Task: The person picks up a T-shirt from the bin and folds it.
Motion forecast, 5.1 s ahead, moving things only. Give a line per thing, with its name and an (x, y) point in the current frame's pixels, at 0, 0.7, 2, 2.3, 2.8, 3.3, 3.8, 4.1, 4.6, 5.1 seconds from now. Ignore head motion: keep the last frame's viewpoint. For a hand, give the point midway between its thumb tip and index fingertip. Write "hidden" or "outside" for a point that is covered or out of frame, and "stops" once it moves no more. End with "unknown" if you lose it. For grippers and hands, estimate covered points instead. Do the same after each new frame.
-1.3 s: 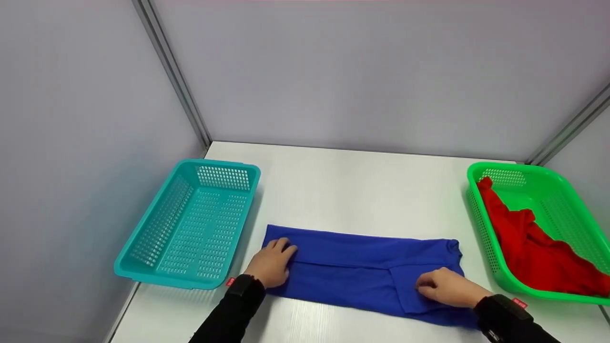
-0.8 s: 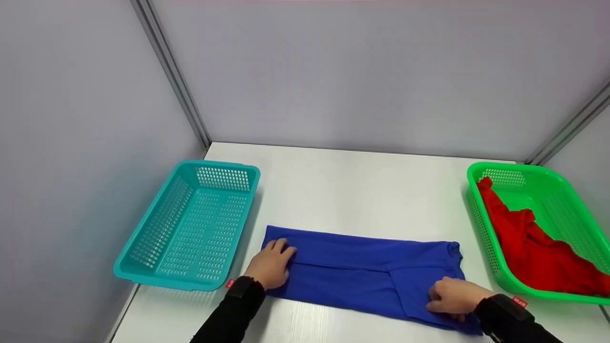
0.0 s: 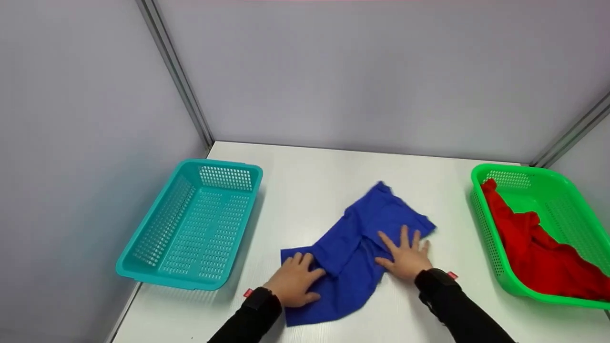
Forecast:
blue T-shirt: (353, 255) (359, 237) (359, 215) (359, 212) (364, 220) (364, 231) stops
left hand: (321, 284) (355, 281) (354, 276) (341, 266) (336, 277) (344, 247) (339, 221) (332, 220) (328, 265) (323, 281)
right hand: (377, 247) (381, 228) (378, 278) (399, 274) (401, 289) (394, 254) (389, 227) (389, 221) (398, 269) (398, 289)

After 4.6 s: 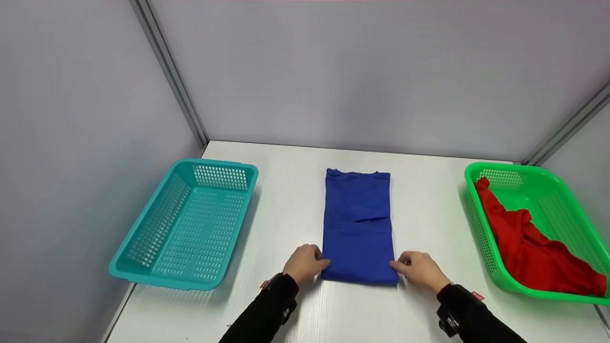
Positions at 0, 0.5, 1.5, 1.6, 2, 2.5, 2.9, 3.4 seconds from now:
blue T-shirt: (358, 228) (358, 230) (357, 272) (356, 273) stops
left hand: (324, 264) (319, 280) (321, 241) (320, 239) (318, 233) (316, 236) (315, 277) (311, 300)
right hand: (393, 266) (393, 287) (396, 247) (393, 245) (387, 239) (384, 247) (387, 288) (393, 309)

